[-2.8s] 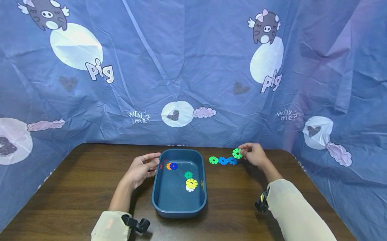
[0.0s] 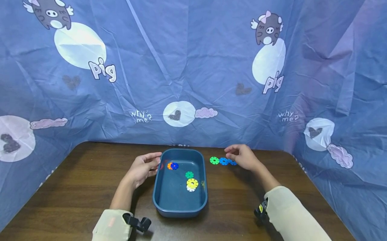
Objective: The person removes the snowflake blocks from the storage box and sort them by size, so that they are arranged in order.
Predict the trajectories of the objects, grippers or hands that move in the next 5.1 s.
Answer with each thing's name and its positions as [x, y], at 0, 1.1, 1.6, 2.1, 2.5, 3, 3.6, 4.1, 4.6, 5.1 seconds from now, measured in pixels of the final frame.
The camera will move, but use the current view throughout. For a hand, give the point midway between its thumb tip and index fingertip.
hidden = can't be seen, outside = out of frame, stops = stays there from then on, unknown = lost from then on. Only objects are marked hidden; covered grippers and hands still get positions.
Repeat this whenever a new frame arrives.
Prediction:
yellow snowflake block: [192, 183] [192, 183] [192, 183] [183, 188] [180, 188] [179, 188] [180, 187] [179, 188] [178, 181] [193, 162]
right hand: [222, 152] [182, 168] [183, 177] [177, 181] [175, 183] [176, 185] [176, 185] [174, 182] [175, 174] [190, 157]

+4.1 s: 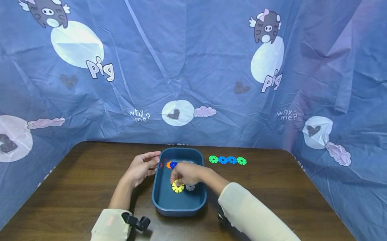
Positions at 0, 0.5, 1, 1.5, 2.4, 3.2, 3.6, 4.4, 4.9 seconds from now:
yellow snowflake block: [178, 187] [177, 180] [192, 161] [218, 147] [249, 153] [251, 160] stops
right hand: [173, 181] [174, 173] [189, 156] [215, 143] [247, 148] [250, 157] [250, 158] [250, 157] [236, 154]

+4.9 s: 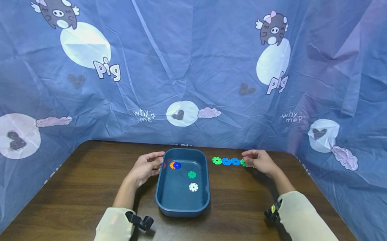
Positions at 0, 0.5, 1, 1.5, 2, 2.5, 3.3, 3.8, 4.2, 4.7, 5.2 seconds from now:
small white snowflake block: [193, 187] [193, 187] [193, 187] [193, 187] [189, 188] [185, 188] [183, 187] [181, 188] [183, 180] [202, 162] [225, 151]
right hand: [239, 155] [217, 157] [196, 164] [187, 177] [183, 183] [178, 185] [178, 187] [179, 184] [181, 174] [199, 158] [222, 148]

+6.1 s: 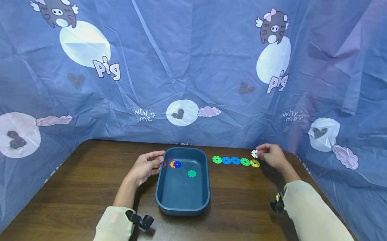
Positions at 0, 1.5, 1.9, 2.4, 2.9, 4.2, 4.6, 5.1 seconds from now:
small white snowflake block: [255, 153] [264, 164] stops
small dark green snowflake block: [192, 174] [192, 174] [192, 174] [192, 174] [192, 174] [192, 174] [188, 175] [182, 177]
right hand: [252, 151] [261, 161] [261, 161] [255, 152] [232, 145] [184, 170] [182, 175] [177, 175]

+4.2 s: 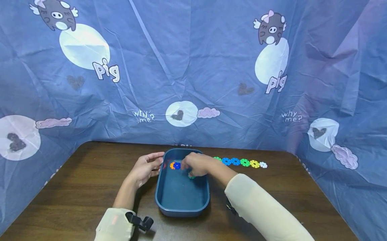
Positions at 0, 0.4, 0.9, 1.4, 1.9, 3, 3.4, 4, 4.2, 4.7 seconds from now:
small dark green snowflake block: [192, 175] [188, 176] [182, 178] [181, 180] [179, 182] [177, 179] [181, 169] [200, 153] [210, 150] [237, 148]
right hand: [184, 171] [182, 176] [177, 176] [179, 178] [179, 179] [177, 175] [181, 164] [200, 149] [209, 147] [234, 144]

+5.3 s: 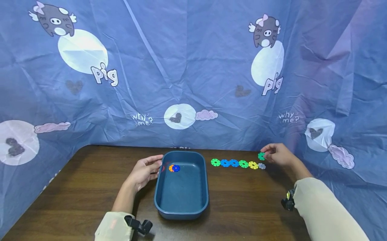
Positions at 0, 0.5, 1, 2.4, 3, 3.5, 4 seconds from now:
small dark green snowflake block: [262, 156] [270, 163] [271, 166] stops
right hand: [258, 153] [266, 160] [269, 163] [265, 160] [238, 149] [213, 149] [188, 157]

